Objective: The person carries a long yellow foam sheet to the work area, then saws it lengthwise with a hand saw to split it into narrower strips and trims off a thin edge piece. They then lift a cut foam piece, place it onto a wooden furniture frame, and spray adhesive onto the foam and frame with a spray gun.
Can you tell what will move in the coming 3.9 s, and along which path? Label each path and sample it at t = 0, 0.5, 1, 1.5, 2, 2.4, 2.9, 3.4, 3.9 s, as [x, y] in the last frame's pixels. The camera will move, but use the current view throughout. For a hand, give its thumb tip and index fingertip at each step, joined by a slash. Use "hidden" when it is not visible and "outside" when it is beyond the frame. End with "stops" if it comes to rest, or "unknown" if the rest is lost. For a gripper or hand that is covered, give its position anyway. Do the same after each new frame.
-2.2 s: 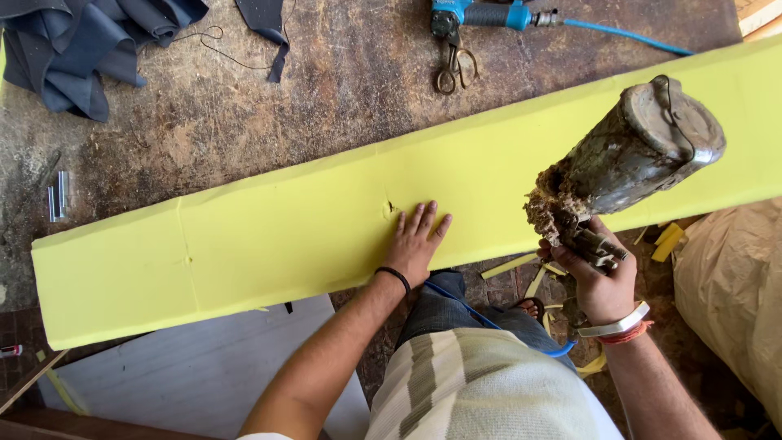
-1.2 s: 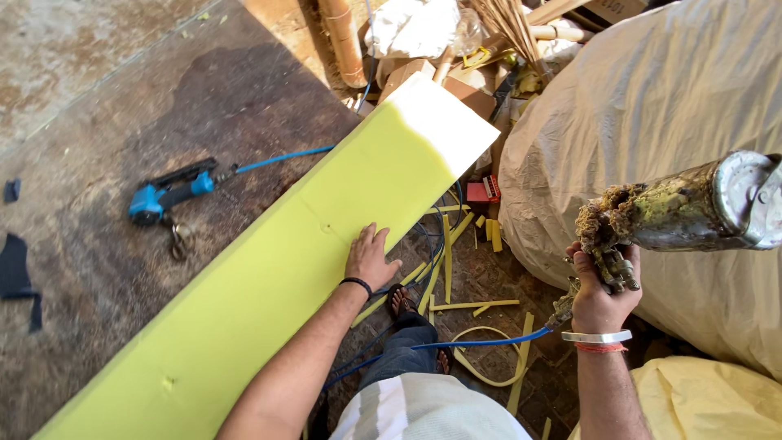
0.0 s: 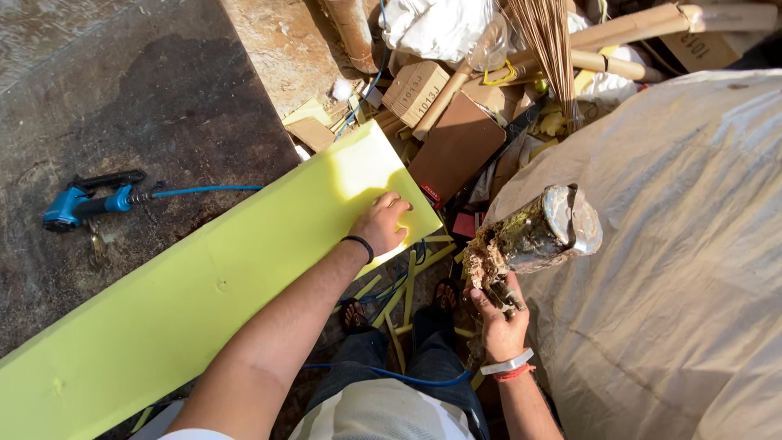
glue-crusted spray gun: [513, 244] [392, 166] [345, 131] [322, 141] [261, 184] [243, 152] [348, 99] [452, 88] [398, 109]
yellow foam sheet: [318, 226] [318, 226] [305, 230] [294, 233] [315, 248] [308, 244] [292, 235] [316, 232] [298, 237]
blue spray gun air hose: [397, 376] [325, 337] [329, 312] [327, 308] [351, 290] [325, 289] [322, 303] [383, 278] [462, 245]
left hand: [396, 233]/[400, 210] [274, 271]/[241, 245] [278, 238]/[251, 200] [276, 239]/[260, 224] [296, 283]/[301, 273] [295, 272]/[299, 259] [264, 236]/[260, 220] [362, 173]/[339, 147] [346, 237]/[349, 235]
right hand: [474, 290]/[488, 265] [380, 226]/[377, 200] [341, 203]/[345, 177] [319, 207]/[318, 179] [282, 227]/[285, 211] [266, 204]/[268, 177] [343, 167]/[347, 136] [437, 140]/[439, 111] [414, 157]/[412, 156]

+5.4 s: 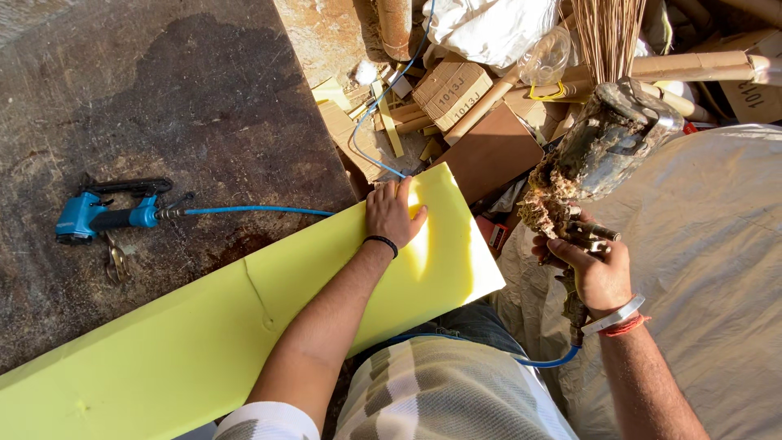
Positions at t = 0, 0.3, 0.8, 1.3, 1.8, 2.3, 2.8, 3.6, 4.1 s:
glue-crusted spray gun: [574, 181] [560, 165] [436, 146] [399, 149] [467, 156] [568, 169] [433, 162] [320, 327] [60, 400]
yellow foam sheet: [379, 269] [357, 265] stops
blue spray gun air hose: [538, 363] [527, 349] [469, 330] [444, 328] [429, 345] [461, 336] [387, 358] outside outside
left hand: [421, 209]/[405, 175] [419, 206]/[401, 172] [314, 240]/[281, 220] [322, 246]/[289, 223] [385, 228]/[358, 195] [444, 202]/[426, 166] [335, 335]/[317, 293] [315, 410]/[301, 394] outside
right hand: [557, 243]/[558, 219] [543, 231]/[541, 207] [443, 213]/[432, 186] [409, 212]/[401, 188] [454, 225]/[454, 189] [528, 225]/[540, 190] [430, 223]/[426, 184] [321, 379]/[313, 351] [107, 436]/[95, 423]

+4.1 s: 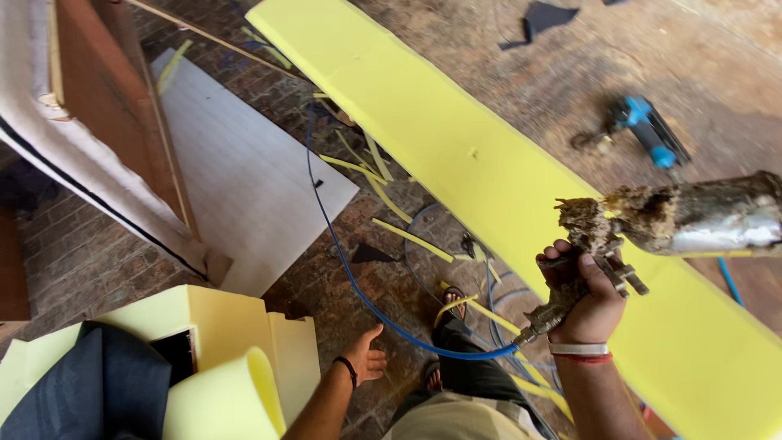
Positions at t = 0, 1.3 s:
glue-crusted spray gun: [641, 222] outside
blue spray gun air hose: [360, 293] outside
left hand: [380, 320]/[375, 338] outside
right hand: [588, 257]/[577, 238] outside

